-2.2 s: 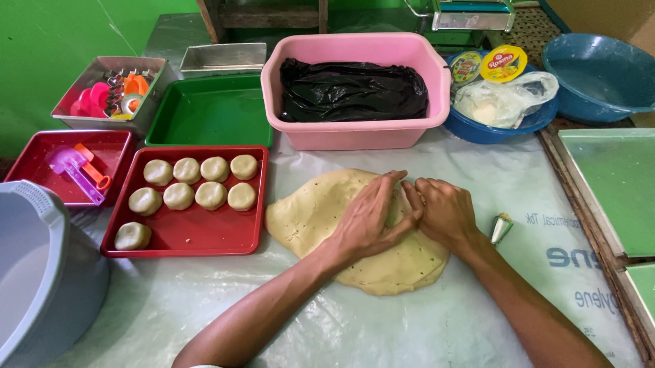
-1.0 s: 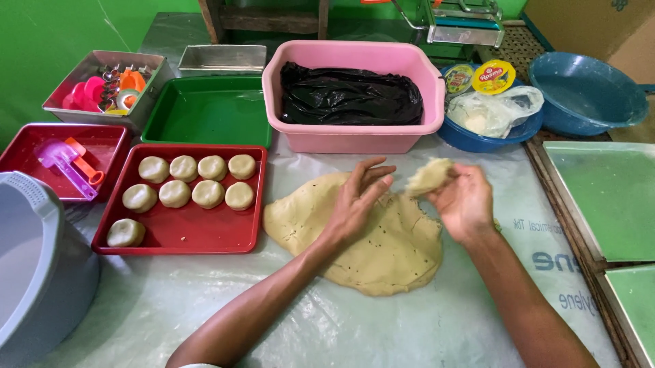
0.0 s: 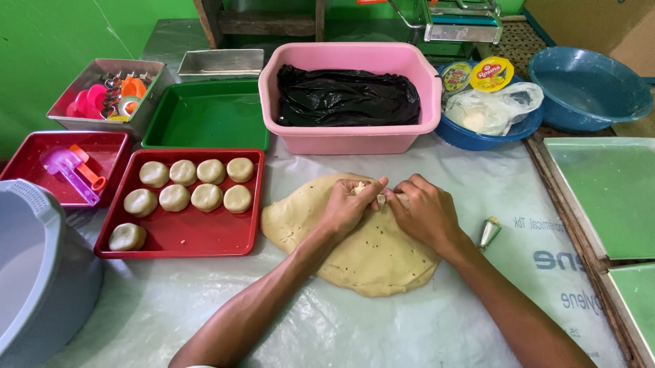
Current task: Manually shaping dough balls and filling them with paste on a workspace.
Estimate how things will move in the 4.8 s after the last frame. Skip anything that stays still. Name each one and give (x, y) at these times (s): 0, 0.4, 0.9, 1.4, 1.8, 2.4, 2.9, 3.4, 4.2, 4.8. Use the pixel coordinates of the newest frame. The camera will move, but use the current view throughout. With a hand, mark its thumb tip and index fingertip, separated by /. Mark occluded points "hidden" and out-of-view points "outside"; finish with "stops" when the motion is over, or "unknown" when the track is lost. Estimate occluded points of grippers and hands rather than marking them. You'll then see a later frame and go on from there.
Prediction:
small piece of pale dough: (359, 189) (364, 193) (366, 192) (367, 186) (358, 189) (355, 188) (360, 193) (365, 198) (370, 200) (371, 195)
left hand: (386, 182)/(379, 208) (391, 193)/(384, 216) (379, 204)/(383, 182) (377, 171)/(373, 172) (379, 185)/(376, 166) (377, 178)/(381, 192) (372, 174)/(380, 207) (371, 196)/(381, 178) (373, 174)/(389, 172) (381, 177)/(382, 175)
right hand: (388, 193)/(397, 195) (386, 189)/(405, 200) (406, 171)/(417, 202) (385, 194)/(377, 185) (384, 198)/(377, 187) (396, 183)/(390, 181) (398, 183)/(390, 187) (392, 186)/(388, 181) (369, 207)/(369, 193) (378, 192)/(373, 191)

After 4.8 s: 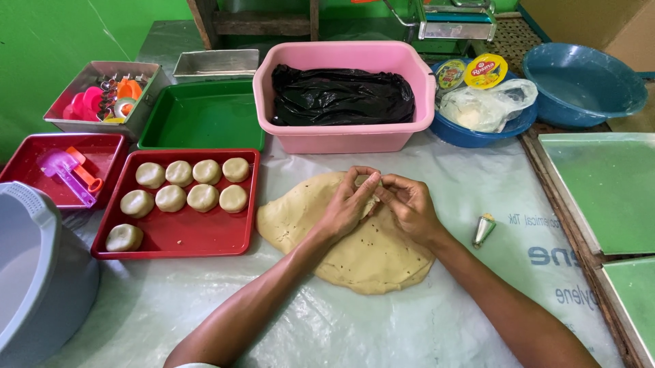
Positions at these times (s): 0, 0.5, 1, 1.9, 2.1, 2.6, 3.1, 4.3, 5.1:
small piece of pale dough: (365, 194) (365, 193) (361, 192) (347, 192) (347, 192) (352, 190) (361, 195) (358, 201) (357, 201)
left hand: (375, 176)/(376, 174) (374, 176)/(376, 174) (370, 180)/(365, 160) (364, 171)/(360, 206) (366, 174)/(360, 204) (373, 177)/(369, 188) (378, 185)/(378, 167) (380, 185)/(372, 223) (377, 184)/(371, 220)
right hand: (372, 190)/(367, 190) (370, 194)/(370, 188) (373, 188)/(370, 184) (391, 180)/(387, 170) (391, 183)/(386, 175) (385, 184)/(385, 173) (378, 193)/(377, 186) (378, 190)/(383, 196) (380, 191)/(384, 197)

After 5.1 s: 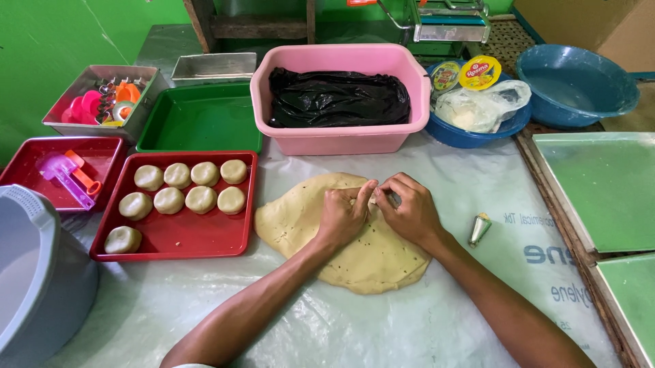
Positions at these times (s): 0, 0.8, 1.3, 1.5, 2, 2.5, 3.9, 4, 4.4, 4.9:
left hand: (375, 184)/(369, 220) (375, 193)/(379, 177) (381, 191)/(383, 165) (363, 192)/(373, 161) (365, 189)/(380, 170) (359, 193)/(371, 164) (364, 184)/(371, 168) (377, 186)/(372, 169) (366, 190)/(378, 172) (382, 186)/(369, 215)

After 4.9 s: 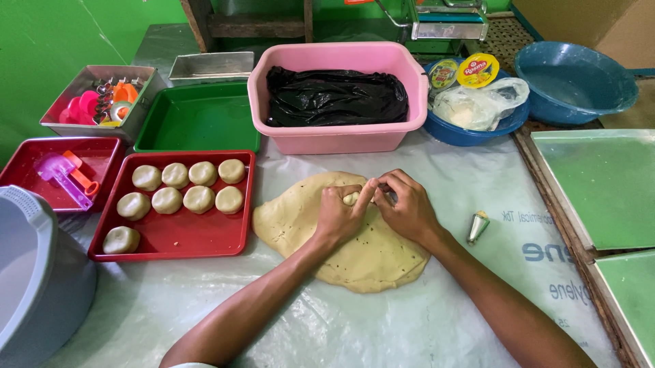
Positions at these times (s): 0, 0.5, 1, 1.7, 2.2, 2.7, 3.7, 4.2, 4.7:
small piece of pale dough: (351, 197) (347, 190) (356, 205) (412, 197) (360, 201) (346, 195) (352, 196) (341, 187) (342, 193)
left hand: (380, 184)/(368, 214) (364, 176)/(363, 205) (347, 165)/(401, 186) (354, 168)/(384, 171) (362, 175)/(378, 169) (357, 175)/(366, 177) (349, 171)/(370, 187) (336, 167)/(352, 168) (344, 172)/(357, 181)
right hand: (377, 189)/(378, 189) (376, 186)/(376, 174) (358, 204)/(352, 193) (402, 169)/(403, 215) (348, 208)/(345, 176) (363, 193)/(368, 160) (370, 188)/(366, 175) (369, 187)/(360, 188) (366, 200)/(370, 192)

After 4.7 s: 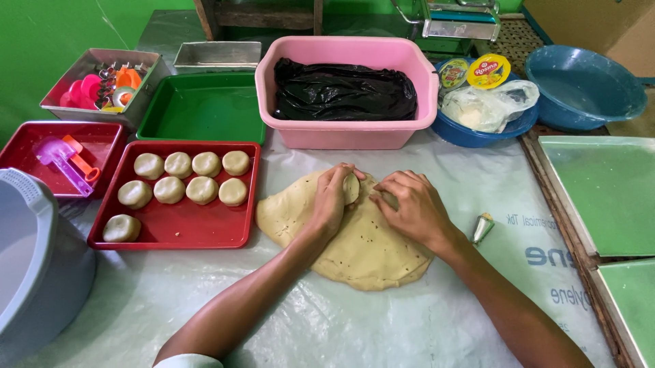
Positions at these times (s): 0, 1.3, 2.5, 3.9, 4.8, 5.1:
small piece of pale dough: (349, 189) (360, 189) (359, 189) (358, 187) (364, 192) (363, 190)
left hand: (352, 168)/(364, 178) (376, 183)/(377, 169) (364, 189)/(372, 169) (375, 179)/(371, 177) (371, 183)/(374, 171) (382, 187)/(376, 173)
right hand: (373, 197)/(376, 189) (387, 176)/(386, 166) (382, 185)/(375, 179) (382, 181)/(384, 173) (372, 194)/(376, 183) (386, 185)/(383, 178)

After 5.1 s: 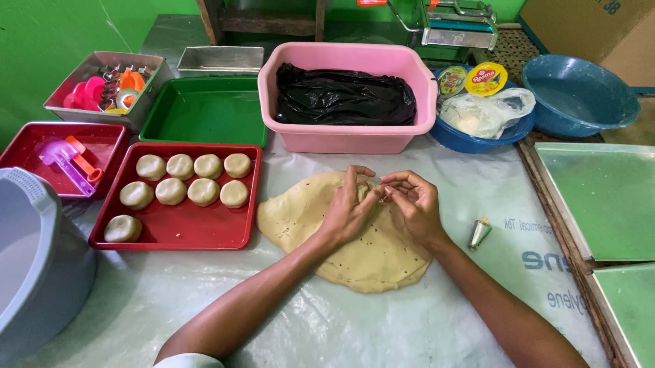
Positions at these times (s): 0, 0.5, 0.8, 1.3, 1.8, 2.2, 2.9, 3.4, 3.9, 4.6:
small piece of pale dough: (363, 192) (363, 193) (361, 191) (360, 189) (360, 190) (360, 190) (370, 193) (414, 191) (379, 202) (361, 189)
left hand: (382, 189)/(376, 175) (373, 198)/(376, 175) (369, 200)/(372, 171) (364, 200)/(369, 175) (366, 198)/(372, 178) (365, 197)/(370, 174) (361, 169)/(374, 167) (373, 171)/(396, 181) (364, 173)/(391, 174) (383, 180)/(385, 191)
right hand: (386, 187)/(383, 180) (384, 186)/(381, 180) (384, 186)/(381, 180) (383, 186)/(381, 181) (383, 187)/(379, 181) (383, 187)/(379, 182) (369, 202)/(366, 178) (399, 170)/(403, 193) (371, 207)/(364, 198) (369, 206)/(377, 159)

